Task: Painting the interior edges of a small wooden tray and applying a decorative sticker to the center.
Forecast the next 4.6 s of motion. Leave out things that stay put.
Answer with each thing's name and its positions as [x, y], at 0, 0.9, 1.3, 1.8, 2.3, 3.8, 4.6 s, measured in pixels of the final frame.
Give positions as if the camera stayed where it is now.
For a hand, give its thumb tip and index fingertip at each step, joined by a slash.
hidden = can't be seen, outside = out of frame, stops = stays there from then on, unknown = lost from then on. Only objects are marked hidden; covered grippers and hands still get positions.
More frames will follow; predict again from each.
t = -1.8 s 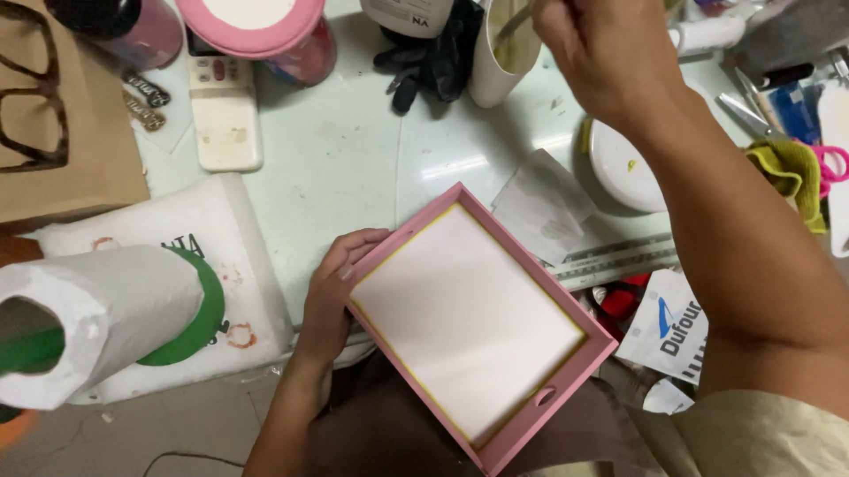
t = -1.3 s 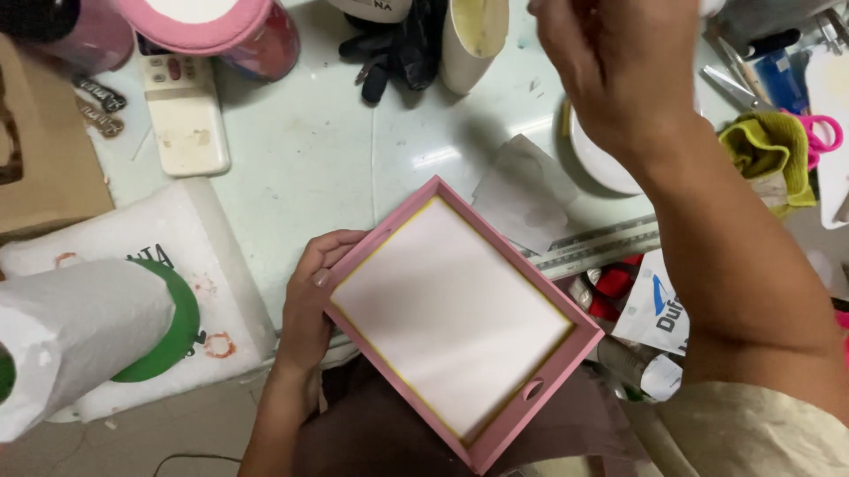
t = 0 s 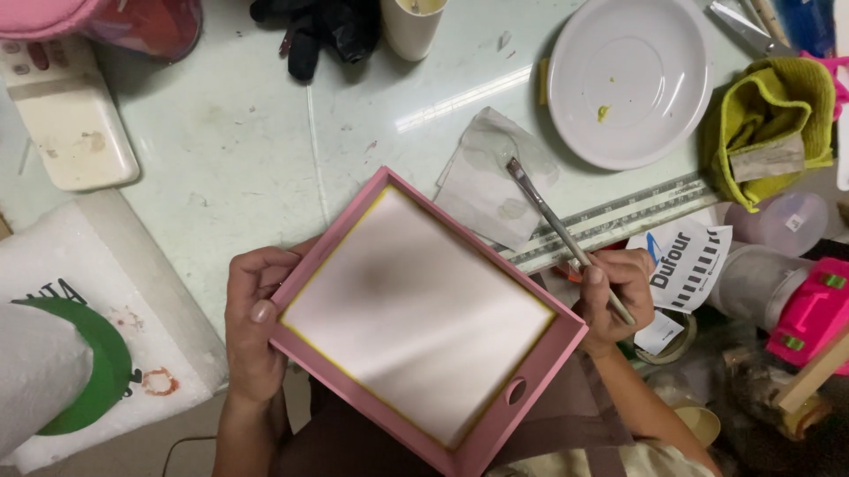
pink wooden tray with white base: [424, 322] [425, 321] [425, 320] [389, 300] [418, 312] [418, 308] [421, 304]
long-handled flat paintbrush: [570, 241] [589, 255] [600, 266] [762, 198] [773, 187] [792, 212] [765, 241]
left hand: [269, 307]/[290, 261] [279, 308]/[291, 265] [282, 308]/[291, 264] [263, 284]/[267, 261] [283, 310]/[287, 266] [290, 312]/[292, 269] [295, 307]/[295, 270]
right hand: [598, 268]/[589, 273] [619, 283]/[615, 275] [622, 281]/[616, 277] [768, 208]/[775, 201] [758, 168]/[744, 168] [791, 207]/[821, 177] [727, 195]/[723, 190]

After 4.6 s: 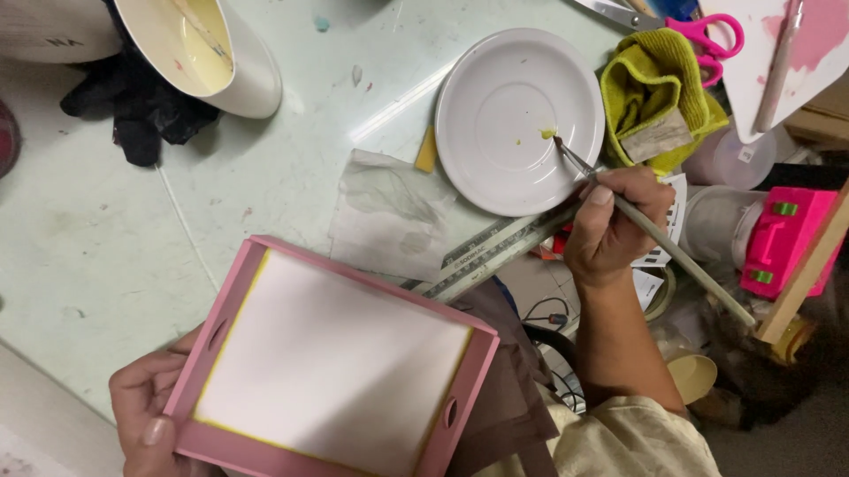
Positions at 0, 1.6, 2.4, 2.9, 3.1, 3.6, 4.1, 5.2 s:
pink wooden tray with white base: [332, 366] [274, 407] [189, 447] [170, 451] [167, 453] [171, 451] [173, 448] [164, 450]
long-handled flat paintbrush: [653, 231] [570, 162] [292, 326] [294, 321] [297, 315] [293, 329] [296, 350] [283, 340]
left hand: [169, 420]/[181, 367] [103, 461]/[132, 395] [85, 472]/[102, 398] [77, 474]/[95, 408] outside/[97, 420] [79, 472]/[104, 422] [85, 466]/[105, 426] [77, 472]/[105, 426]
right hand: [607, 190]/[605, 183] [603, 219]/[590, 242] [248, 315]/[264, 309] [255, 317]/[271, 311] [257, 305]/[268, 299] [255, 328]/[263, 315] [253, 353]/[261, 335] [241, 340]/[250, 320]

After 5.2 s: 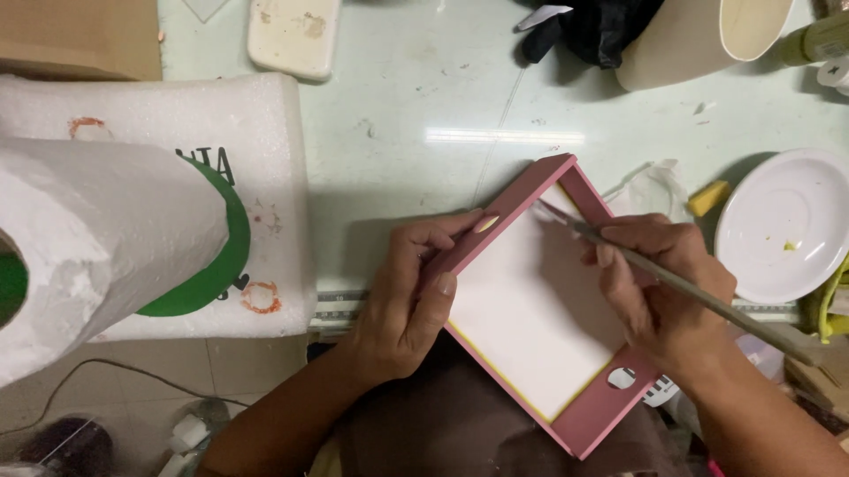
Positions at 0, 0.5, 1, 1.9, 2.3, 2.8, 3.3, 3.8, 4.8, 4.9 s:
pink wooden tray with white base: [550, 305] [548, 306] [546, 305] [542, 310] [547, 305] [548, 304] [564, 288] [554, 256] [578, 288] [572, 292]
long-handled flat paintbrush: [674, 280] [681, 267] [630, 324] [629, 322] [585, 367] [573, 384] [754, 381] outside [703, 296] [674, 314]
left hand: [447, 274]/[455, 251] [446, 278]/[452, 252] [444, 280]/[449, 256] [441, 281]/[448, 255] [440, 279]/[447, 256] [437, 279]/[448, 254] [452, 271]/[444, 237] [466, 250]/[437, 194] [433, 247]/[458, 198] [435, 257]/[456, 201]
right hand: [608, 256]/[615, 245] [616, 233]/[615, 223] [566, 300]/[562, 294] [558, 286]/[546, 291] [525, 341]/[528, 321] [509, 353]/[511, 336] [745, 373]/[740, 370] outside [675, 338]/[687, 342] [691, 335]/[673, 330]

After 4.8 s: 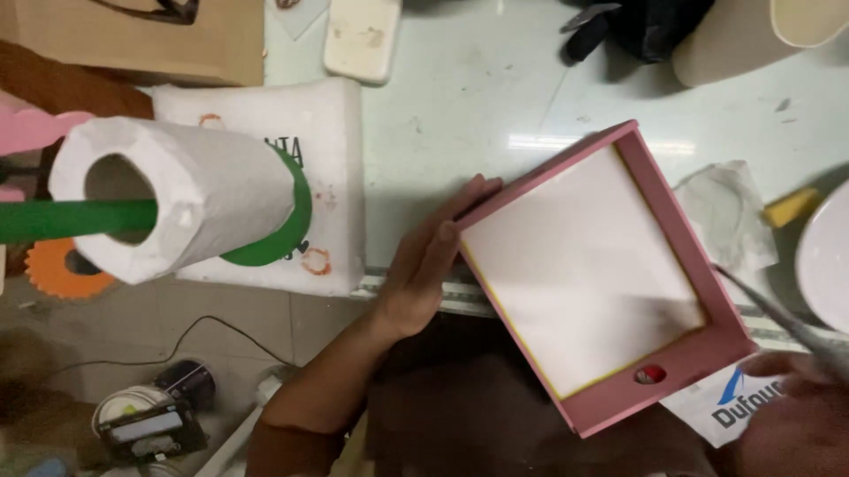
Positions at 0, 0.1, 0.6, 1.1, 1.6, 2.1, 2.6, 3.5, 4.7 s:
pink wooden tray with white base: [597, 278] [589, 280] [562, 274] [557, 267] [560, 267] [562, 268] [570, 270] stops
long-handled flat paintbrush: [789, 322] [736, 332] [620, 352] [560, 363] [563, 363] [549, 363] [550, 366] [562, 366] [583, 367]
left hand: [453, 224]/[489, 186] [455, 234]/[487, 188] [445, 247]/[480, 197] [442, 246]/[481, 195] [440, 250]/[482, 200] stops
right hand: [748, 366]/[764, 373] [752, 356]/[734, 350] [591, 318]/[604, 306] [529, 334]/[537, 315] [534, 336]/[543, 316] [523, 339]/[532, 322] [519, 341]/[527, 322] [524, 336]/[531, 315] [552, 343]/[556, 320]

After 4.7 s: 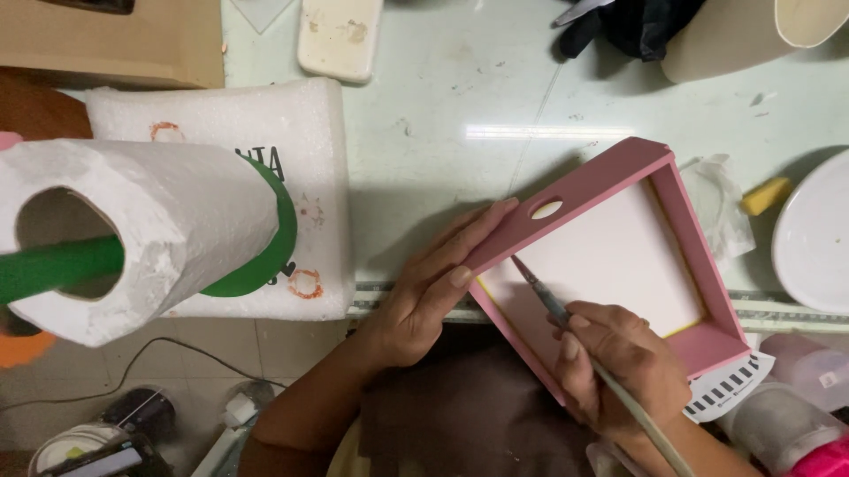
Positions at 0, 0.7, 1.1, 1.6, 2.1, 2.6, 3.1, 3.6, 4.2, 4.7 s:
pink wooden tray with white base: [604, 276] [604, 277] [606, 275] [603, 266] [615, 271] [613, 277] [610, 269] [617, 264] [628, 271] [608, 265]
long-handled flat paintbrush: [600, 368] [600, 369] [627, 362] [619, 386] [660, 394] [631, 376] [654, 397] [665, 417] outside outside
left hand: [466, 267]/[502, 207] [468, 267]/[503, 207] [468, 265]/[503, 207] [470, 263]/[503, 206] [475, 265]/[506, 208] [476, 269]/[508, 209] [475, 265]/[504, 209] [482, 266]/[510, 207] [507, 250]/[505, 190] [576, 151]/[541, 131]
right hand: [564, 346]/[567, 322] [568, 336]/[566, 317] [582, 329]/[573, 314] [565, 364]/[557, 360] [609, 368]/[590, 360] [573, 341]/[559, 331] [594, 360]/[583, 358] [612, 382]/[599, 374] [832, 444]/[798, 421] outside

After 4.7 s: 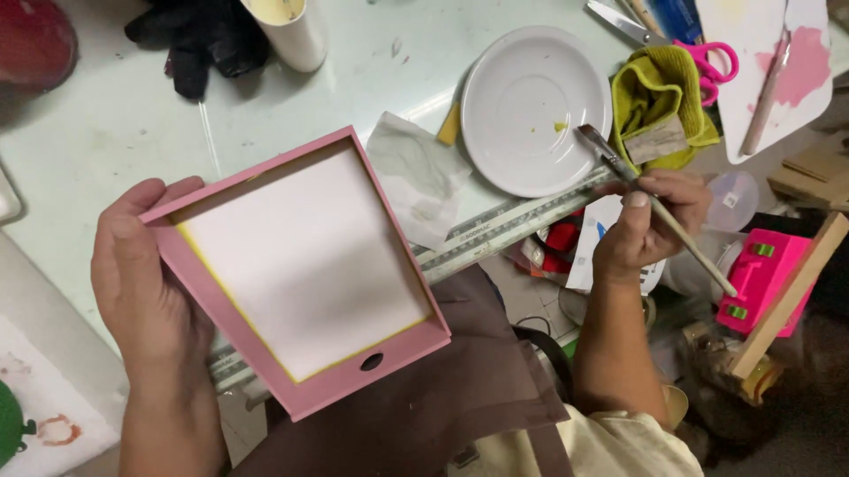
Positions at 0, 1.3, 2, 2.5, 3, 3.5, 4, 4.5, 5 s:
pink wooden tray with white base: [302, 269] [276, 291] [244, 306] [247, 299] [256, 296] stops
long-handled flat paintbrush: [657, 208] [553, 99] [275, 222] [271, 235] [261, 226] [256, 235] [294, 288] [351, 280] [317, 320]
left hand: [117, 219]/[158, 190] [94, 239]/[140, 194] [94, 250]/[141, 207] [96, 243]/[144, 203] [103, 238]/[151, 199] [102, 238]/[152, 199] [96, 243]/[148, 202] [99, 242]/[150, 202] [103, 241]/[149, 202]
right hand: [645, 195]/[650, 186] [605, 177]/[578, 188] [236, 241]/[239, 222] [226, 259]/[239, 247] [213, 246]/[222, 232] [209, 254]/[219, 242] [249, 307]/[265, 306] [288, 293]/[312, 298] [265, 330]/[282, 327]

